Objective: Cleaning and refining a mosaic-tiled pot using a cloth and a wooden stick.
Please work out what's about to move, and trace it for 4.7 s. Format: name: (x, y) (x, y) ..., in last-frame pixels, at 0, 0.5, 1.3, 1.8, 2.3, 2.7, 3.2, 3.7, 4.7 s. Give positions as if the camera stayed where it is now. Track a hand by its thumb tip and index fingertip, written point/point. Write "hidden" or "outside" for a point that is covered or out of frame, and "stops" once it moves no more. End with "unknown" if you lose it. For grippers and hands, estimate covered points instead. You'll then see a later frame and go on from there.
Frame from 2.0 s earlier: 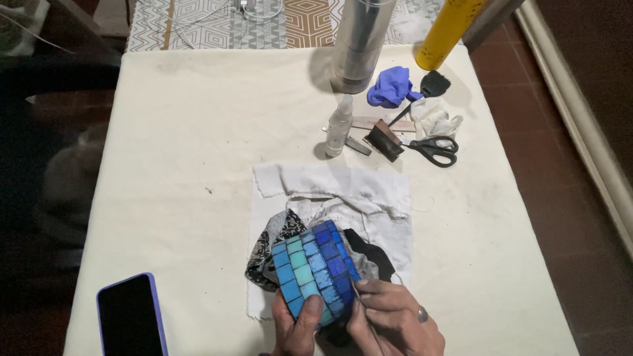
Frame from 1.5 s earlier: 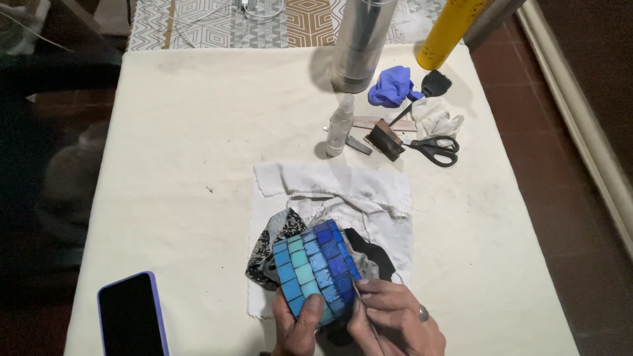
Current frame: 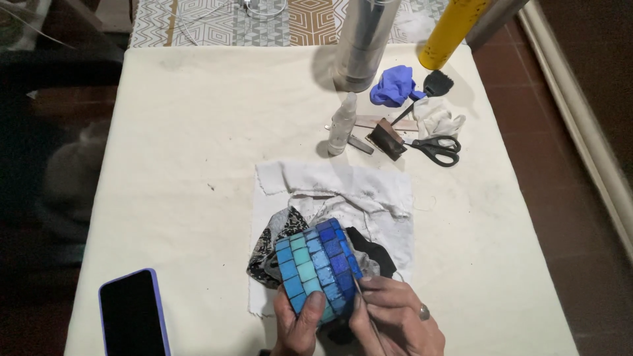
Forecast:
thin wooden stick: (370, 317) (368, 320) (369, 318) (369, 319) (370, 319) (370, 318) (374, 315) (374, 315) (384, 315)
left hand: (315, 296)/(324, 284) (313, 297)/(320, 280) (314, 296)/(321, 283) (315, 297)/(321, 279) (314, 297)/(322, 279) (312, 296)/(319, 275) (316, 298)/(323, 282) (318, 298)/(325, 279) (326, 308)/(329, 282)
right hand: (352, 303)/(366, 315) (351, 308)/(370, 323) (351, 305)/(366, 320) (354, 304)/(370, 323) (352, 304)/(368, 320) (353, 308)/(371, 322) (357, 303)/(368, 311) (357, 303)/(368, 314) (365, 298)/(375, 304)

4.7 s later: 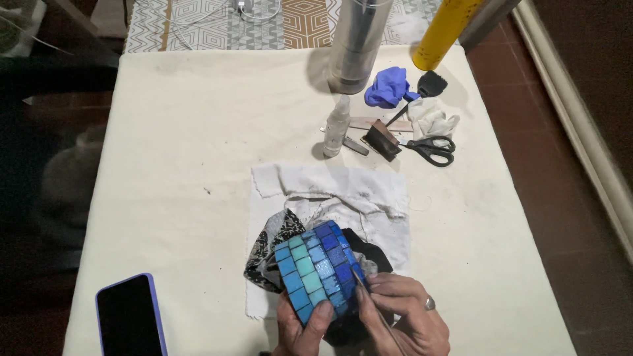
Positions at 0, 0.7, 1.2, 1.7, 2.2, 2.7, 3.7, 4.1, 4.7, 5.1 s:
blue mosaic-tiled pot: (318, 272) (317, 272) (316, 271) (316, 272) (317, 272) (322, 272) (330, 266) (331, 274) (328, 264) (332, 265)
thin wooden stick: (380, 314) (374, 317) (379, 314) (381, 310) (379, 313) (404, 316) (447, 320) (433, 316) (423, 325) (401, 322)
left hand: (323, 309)/(325, 283) (321, 307)/(326, 287) (318, 306)/(321, 282) (321, 307)/(325, 284) (321, 306)/(325, 281) (322, 307)/(326, 279) (348, 318)/(324, 274) (351, 331)/(349, 292) (299, 280)/(315, 287) (301, 280)/(313, 286)
right hand: (360, 298)/(371, 304) (357, 304)/(369, 315) (363, 300)/(375, 309) (361, 298)/(371, 301) (361, 300)/(371, 308) (388, 297)/(382, 280) (425, 278)/(424, 244) (380, 288)/(388, 258) (405, 304)/(408, 272) (366, 306)/(372, 306)

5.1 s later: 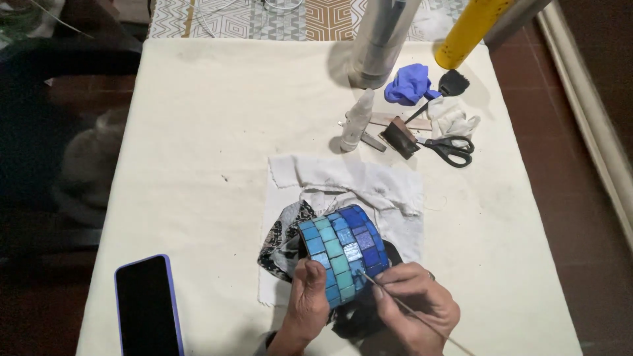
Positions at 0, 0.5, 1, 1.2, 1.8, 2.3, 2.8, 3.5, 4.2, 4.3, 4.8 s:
blue mosaic-tiled pot: (344, 256) (343, 257) (341, 258) (339, 258) (340, 259) (338, 260) (353, 278) (351, 277) (349, 277) stops
thin wooden stick: (415, 314) (380, 311) (378, 310) (372, 310) (374, 310) (363, 304) (398, 307) (421, 307) (403, 309) (409, 308) (415, 309)
left hand: (314, 269)/(325, 276) (314, 277)/(326, 284) (309, 277)/(322, 287) (312, 276)/(325, 283) (338, 300)/(347, 297) (338, 303)/(342, 304) (348, 297)/(353, 285) (363, 327)/(360, 294) (358, 327)/(352, 288) (363, 326)/(362, 297) (331, 302)/(329, 279)
right hand: (380, 298)/(386, 297) (364, 300)/(381, 309) (363, 298)/(381, 313) (362, 302)/(380, 315) (361, 307)/(380, 310) (345, 296)/(360, 316) (388, 306)/(402, 313) (410, 300)/(421, 306) (392, 300)/(405, 311) (395, 300)/(406, 306) (403, 306)/(414, 299)

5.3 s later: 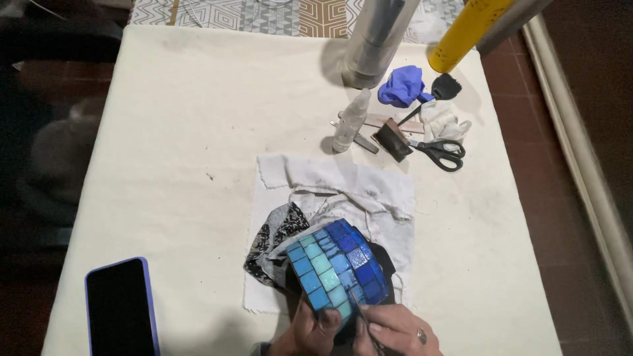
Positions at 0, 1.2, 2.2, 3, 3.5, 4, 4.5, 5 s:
thin wooden stick: (366, 324) (360, 324) (401, 314) (396, 316) (387, 315) (384, 319) (384, 325) (386, 325)
left hand: (334, 309)/(343, 284) (332, 323)/(320, 266) (335, 319)/(330, 271) (335, 318)/(325, 267) (333, 316)/(329, 273) (332, 316)/(326, 269) (334, 317)/(316, 258) (329, 312)/(317, 256)
right hand: (358, 320)/(381, 325) (361, 314)/(375, 328) (389, 314)/(397, 315) (385, 316)/(394, 318) (380, 319)/(393, 318) (377, 317)/(390, 317) (377, 319)/(397, 333) (378, 321)/(396, 329)

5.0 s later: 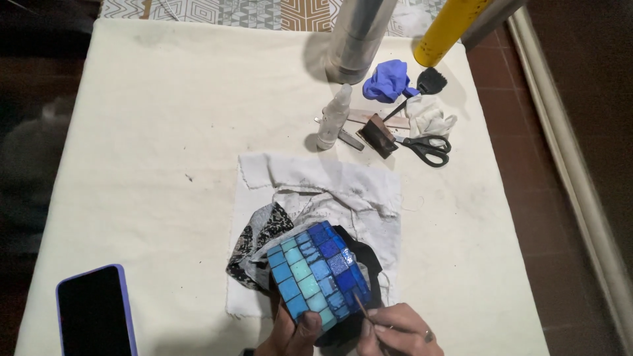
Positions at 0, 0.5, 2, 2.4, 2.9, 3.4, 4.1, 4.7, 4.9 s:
blue mosaic-tiled pot: (318, 275) (335, 281) hidden (343, 288) (345, 287) (345, 289) (340, 286) (339, 287) (348, 291)
thin wooden stick: (372, 324) (397, 320) (345, 327) (363, 334) (378, 334) (384, 332) (387, 342) stops
left hand: (313, 316)/(302, 258) (356, 344)/(340, 284) unknown
right hand: (364, 321)/(382, 328) (393, 320)/(410, 323) (344, 324)/(361, 332) (361, 334)/(376, 340) (375, 335)/(387, 345) (377, 334)/(385, 339) (380, 337)/(395, 346) (376, 336)/(392, 348) (386, 346)/(403, 352)

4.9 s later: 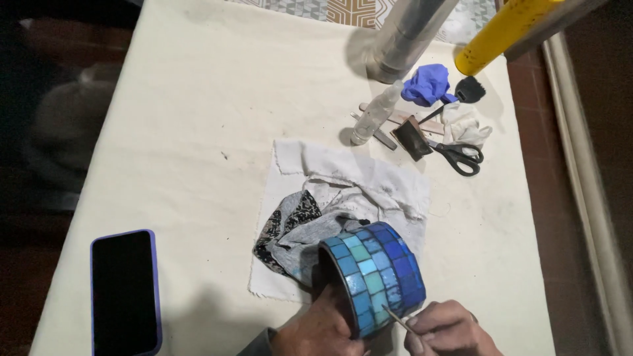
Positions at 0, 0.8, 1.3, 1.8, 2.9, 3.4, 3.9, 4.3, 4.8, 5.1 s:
thin wooden stick: (408, 329) (384, 330) (413, 314) (405, 315) (415, 319) (407, 318) (433, 318) (471, 294) (519, 315) (449, 310)
left hand: (365, 345)/(385, 314) (365, 333)/(383, 310) (337, 300)/(355, 271) (361, 311)/(380, 284) (356, 308)/(379, 284) (357, 308)/(377, 292) (358, 315)/(376, 296) (374, 325)/(384, 316) (366, 320)/(382, 284) (375, 331)/(383, 301)
right hand: (411, 334)/(429, 341) (381, 326)/(406, 342) (409, 314)/(417, 322) (400, 316)/(422, 317) (414, 323)/(433, 331) (406, 316)/(427, 330) (432, 322)/(439, 334) (457, 319)/(447, 299) (476, 313)/(421, 297) (425, 302)/(433, 294)

